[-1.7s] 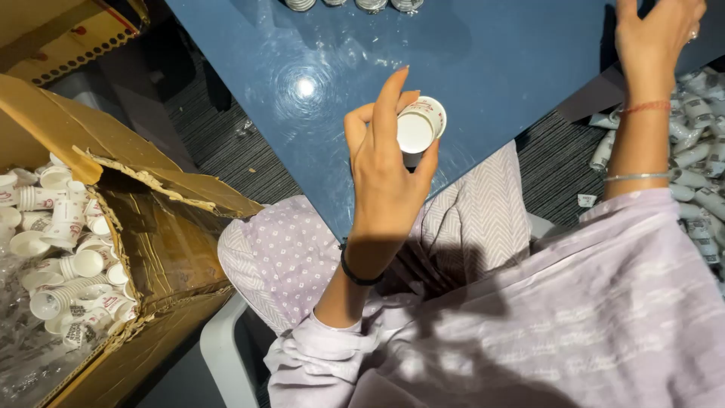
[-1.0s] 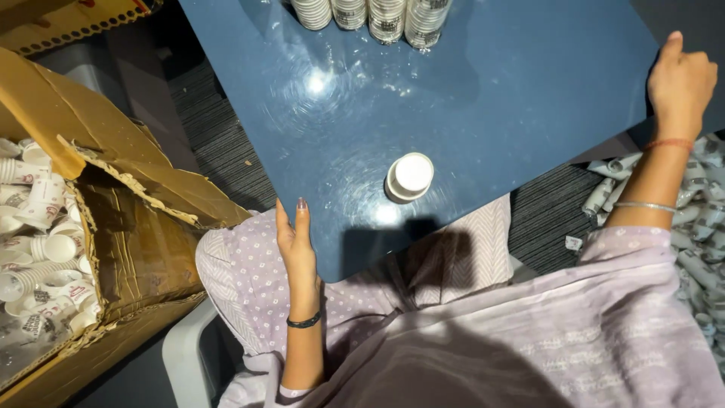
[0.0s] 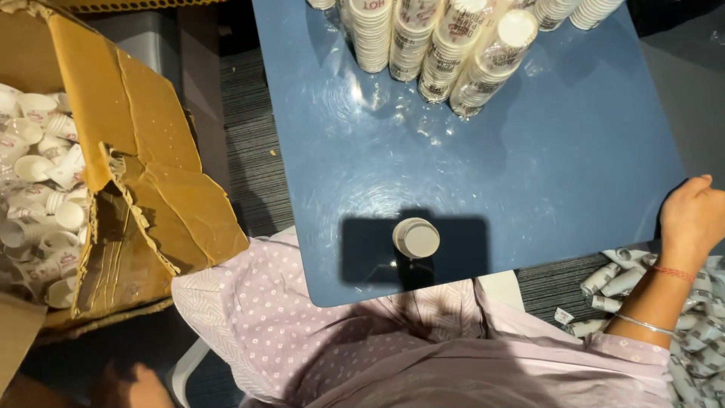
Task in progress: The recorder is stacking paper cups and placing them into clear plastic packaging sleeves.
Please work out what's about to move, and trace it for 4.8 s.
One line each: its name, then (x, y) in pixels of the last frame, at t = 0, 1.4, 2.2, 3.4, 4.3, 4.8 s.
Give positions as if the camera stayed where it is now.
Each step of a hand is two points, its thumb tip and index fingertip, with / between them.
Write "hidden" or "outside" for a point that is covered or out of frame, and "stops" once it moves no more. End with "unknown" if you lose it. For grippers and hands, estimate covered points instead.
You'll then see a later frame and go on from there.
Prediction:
growing stack of upside-down paper cups: (416, 238) (416, 238) (463, 170) (448, 172) stops
sleeved stack of black-printed cups: (491, 65) (491, 65) (491, 65) (484, 37) (457, 40) (463, 45)
sleeved stack of black-printed cups: (451, 50) (451, 50) (451, 50) (436, 49) (421, 26) (424, 38)
right hand: (704, 182)/(685, 201) (690, 181)/(673, 199) (702, 161)/(690, 173) (465, 55)/(496, 22) (466, 64)/(480, 55) (453, 76)/(475, 82)

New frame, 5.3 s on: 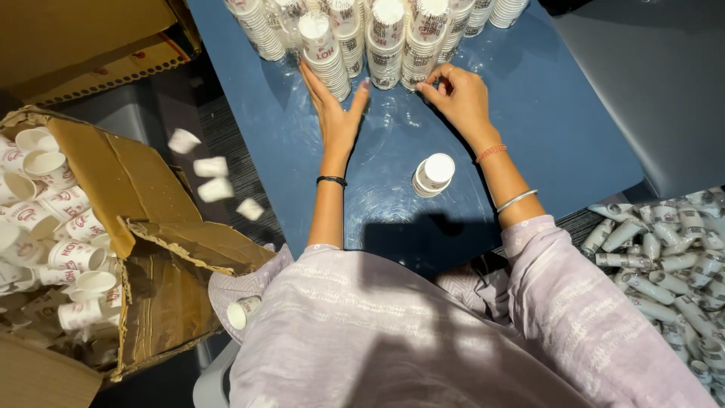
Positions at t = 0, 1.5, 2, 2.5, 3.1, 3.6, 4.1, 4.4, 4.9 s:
growing stack of upside-down paper cups: (433, 175) (412, 198) (409, 208) (410, 215) (414, 218) (412, 220) (414, 220) (413, 221) (411, 226)
sleeved stack of cups marked HOT: (325, 57) (336, 77) stops
left hand: (363, 83)/(300, 59) (391, 255)/(385, 231) (361, 254)/(365, 244) (376, 241)/(378, 231) (412, 238)/(402, 202) (407, 238)/(397, 203) (407, 239)/(397, 204) (406, 242)/(378, 200) (59, 303)/(26, 307)
right hand: (419, 88)/(433, 86) (418, 224)/(425, 185) (418, 230)/(422, 197) (418, 237)/(418, 201) (421, 235)/(419, 203) (421, 233)/(418, 204) (418, 234)/(416, 206) (415, 236)/(415, 205) (413, 241)/(413, 210)

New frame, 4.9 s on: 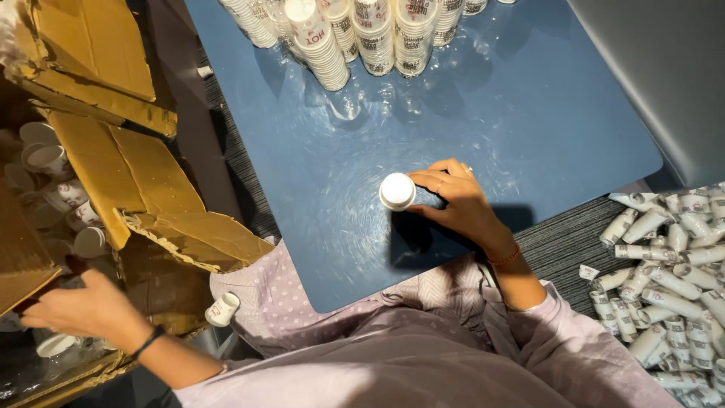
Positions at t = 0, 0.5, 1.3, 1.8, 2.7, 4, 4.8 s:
handful of red-printed white paper cups: hidden hidden (171, 271) (372, 241) (344, 226) (355, 190) (398, 188)
left hand: (81, 275)/(52, 279) (109, 244)/(82, 238) (176, 270)/(136, 258) (360, 236)/(370, 200) (341, 218)/(344, 194) (375, 209)/(329, 166) (416, 204)/(387, 170)
right hand: (407, 213)/(407, 181) (410, 208)/(408, 176) (411, 208)/(414, 164) (411, 263)/(418, 214) (406, 204)/(411, 184) (396, 208)/(419, 164) (406, 215)/(417, 167)

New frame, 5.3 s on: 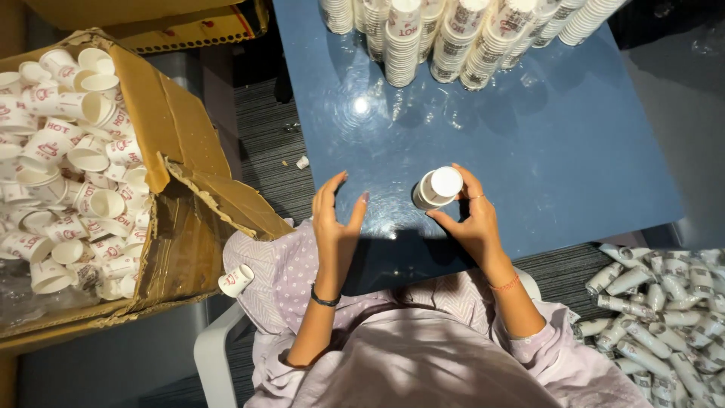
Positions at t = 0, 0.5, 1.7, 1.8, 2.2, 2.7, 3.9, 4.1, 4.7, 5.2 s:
torn cardboard box of loose paper cups: (96, 193) (96, 193) (96, 193) (96, 193) (96, 193) (56, 192) (42, 228) stops
left hand: (364, 198)/(342, 175) (336, 217)/(307, 195) (332, 220)/(318, 202) (332, 221)/(319, 203) (296, 244)/(301, 235) (170, 241)/(150, 249) outside outside outside outside/(24, 195)

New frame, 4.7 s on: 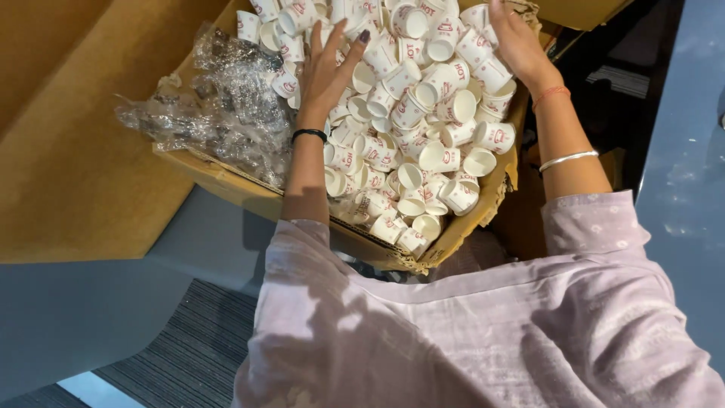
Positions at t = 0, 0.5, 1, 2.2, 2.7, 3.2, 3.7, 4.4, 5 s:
torn cardboard box of loose paper cups: (346, 119) (346, 119) (346, 119) (340, 165) (347, 181) (339, 194) (352, 203) (370, 213) (380, 196)
left hand: (361, 41)/(339, 16) (351, 70)/(342, 89) (340, 132)/(336, 134) (414, 230)/(399, 231) (418, 238)/(406, 240) (413, 226)/(400, 229) (424, 230)/(410, 231) (470, 224)/(462, 237) (488, 227)/(476, 240)
right hand: (502, 3)/outside (400, 111)/(412, 89) (436, 166)/(426, 144) outside (698, 337)/outside (680, 332)/outside (685, 322)/outside (663, 317)/(719, 292) (656, 315)/(704, 293)

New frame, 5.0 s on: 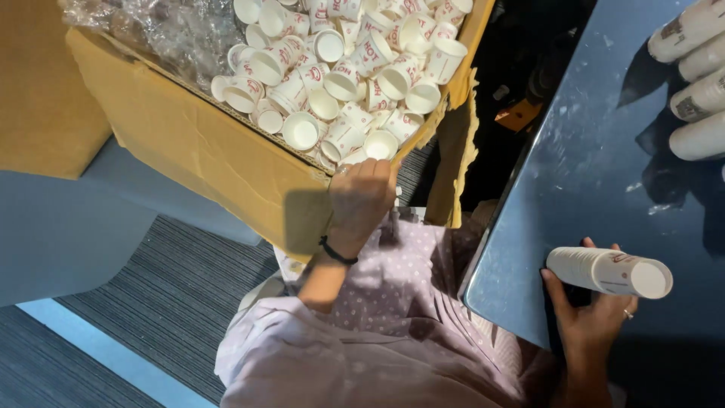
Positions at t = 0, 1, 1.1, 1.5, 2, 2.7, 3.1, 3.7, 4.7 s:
growing stack of upside-down paper cups: (606, 272) (575, 278) (570, 254) (585, 190) (615, 182) stops
torn cardboard box of loose paper cups: (272, 108) (261, 117) (251, 111) (263, 94) (288, 88) stops
white paper cup with red print: hidden hidden hidden hidden hidden (543, 105) (658, 161) (640, 169) hidden
white paper cup with red print: hidden hidden hidden hidden hidden (510, 118) (537, 124) (684, 156) (611, 177)
left hand: (398, 168)/(384, 180) (379, 180)/(384, 153) (381, 173)/(381, 150) (389, 169)/(379, 151) (401, 83)/(396, 21) (483, 88)/(500, 70) (521, 143)/(536, 107) (589, 205)/(633, 143) (424, 122)/(426, 91)
right hand: (542, 273)/(585, 254) (524, 260)/(567, 230) (518, 248)/(563, 213) (527, 216)/(571, 166) (563, 223)/(588, 158) (672, 199)/outside (624, 177)/(689, 133) (640, 192)/(700, 138) (698, 164)/(707, 155)

